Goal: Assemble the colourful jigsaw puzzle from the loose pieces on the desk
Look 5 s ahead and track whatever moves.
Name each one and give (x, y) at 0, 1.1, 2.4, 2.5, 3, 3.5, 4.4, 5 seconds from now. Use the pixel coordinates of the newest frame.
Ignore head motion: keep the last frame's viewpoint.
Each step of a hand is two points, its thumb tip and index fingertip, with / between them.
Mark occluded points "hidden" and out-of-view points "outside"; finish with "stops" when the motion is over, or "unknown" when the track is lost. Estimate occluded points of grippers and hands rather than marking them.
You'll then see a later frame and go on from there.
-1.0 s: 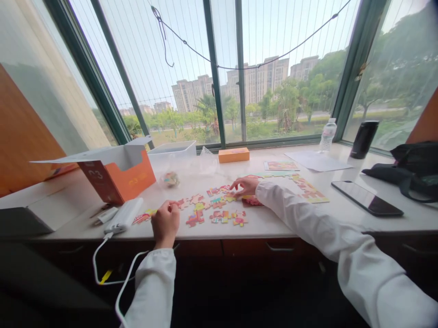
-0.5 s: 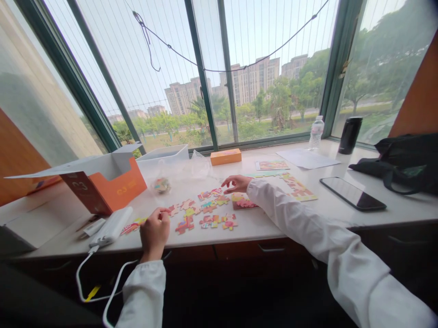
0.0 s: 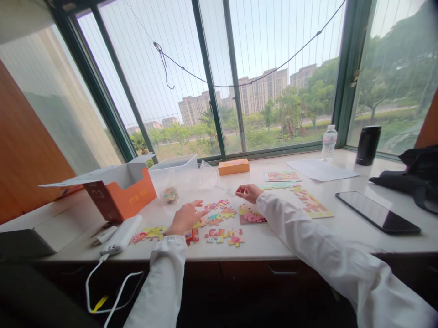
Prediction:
red and white patterned puzzle piece: (211, 207) (211, 207) (211, 207) (211, 207) (211, 207) (223, 202) (223, 198) (221, 202)
pink puzzle edge piece: (223, 203) (239, 202) (229, 208) (229, 208) (244, 203) stops
left hand: (207, 211)/(203, 203) (240, 203)/(243, 200) (227, 219)/(223, 212) (227, 219)/(223, 213) (221, 197)/(216, 200) (222, 200)/(216, 200) (225, 206)/(223, 196) (221, 200)/(219, 195)
right hand: (235, 195)/(237, 195) (245, 202)/(248, 198) (234, 214)/(231, 207) (234, 215)/(231, 207) (245, 185)/(247, 186) (249, 186)/(251, 188) stops

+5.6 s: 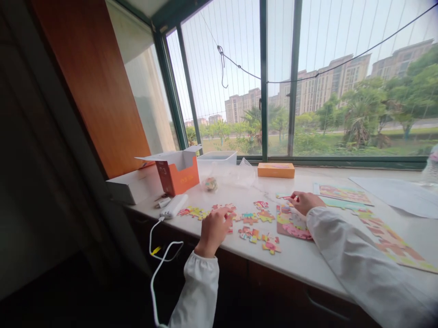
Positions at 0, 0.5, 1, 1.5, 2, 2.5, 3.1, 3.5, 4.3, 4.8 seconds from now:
left hand: (233, 214)/(232, 214) (203, 216)/(206, 218) (203, 216)/(206, 218) (203, 217)/(205, 218) (201, 218)/(205, 222) (198, 224)/(204, 233) (200, 222)/(204, 232) (200, 221)/(204, 229) stops
right hand: (288, 199)/(291, 201) (281, 201)/(284, 203) (270, 204)/(272, 205) (261, 212)/(263, 214) (260, 214)/(262, 216) (259, 215)/(262, 218) (262, 212)/(264, 215) (269, 209)/(271, 209) stops

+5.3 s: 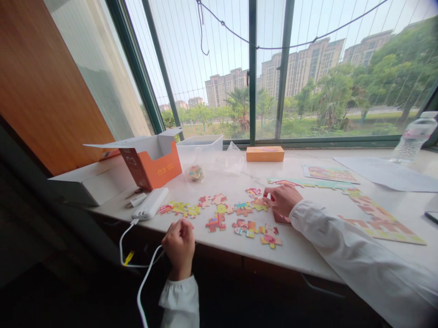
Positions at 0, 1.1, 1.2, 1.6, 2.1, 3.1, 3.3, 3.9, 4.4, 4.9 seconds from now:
right hand: (264, 199)/(265, 199) (264, 199)/(265, 201) (264, 199)/(265, 201) (264, 200)/(265, 201) (264, 200)/(265, 200) (268, 194)/(264, 195) (270, 194)/(264, 194) (267, 193)/(261, 190) (268, 195)/(264, 201) (268, 221)/(265, 232)

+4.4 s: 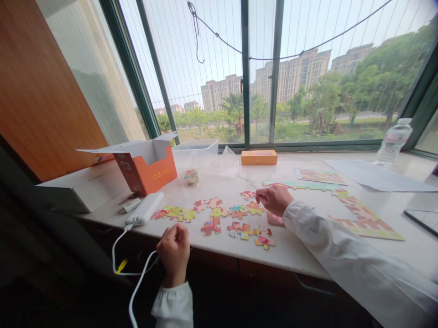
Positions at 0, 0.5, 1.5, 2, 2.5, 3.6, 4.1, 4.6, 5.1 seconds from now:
left hand: (181, 226)/(184, 235) (180, 226)/(185, 234) (187, 224)/(192, 232) (216, 211)/(216, 214) (206, 213)/(202, 207) (187, 221)/(181, 220) stops
right hand: (262, 197)/(259, 204) (262, 223)/(260, 234) (244, 216)/(242, 217) stops

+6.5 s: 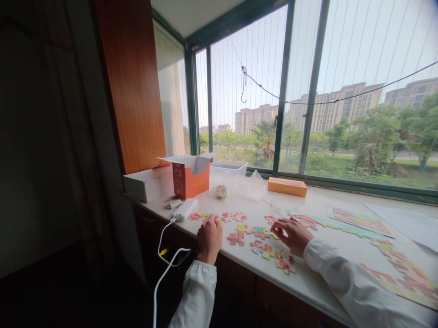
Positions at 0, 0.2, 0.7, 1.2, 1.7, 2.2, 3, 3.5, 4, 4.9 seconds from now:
left hand: (216, 221)/(218, 220) (217, 221)/(219, 221) (217, 221)/(220, 221) (219, 222)/(220, 222) (219, 222)/(220, 223) (218, 222)/(220, 221) (219, 222)/(220, 221) (219, 222)/(220, 221) (219, 221)/(220, 220) (206, 223)/(203, 219)

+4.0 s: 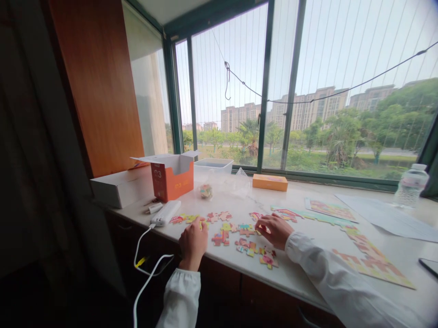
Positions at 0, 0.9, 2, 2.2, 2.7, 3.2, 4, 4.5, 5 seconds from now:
left hand: (203, 224)/(204, 223) (189, 227)/(186, 223) (188, 226)/(191, 221) (188, 227)/(191, 222) (188, 227)/(191, 224) (191, 227)/(190, 223) (192, 229)/(188, 223) (184, 231)/(184, 222) (181, 232)/(179, 228)

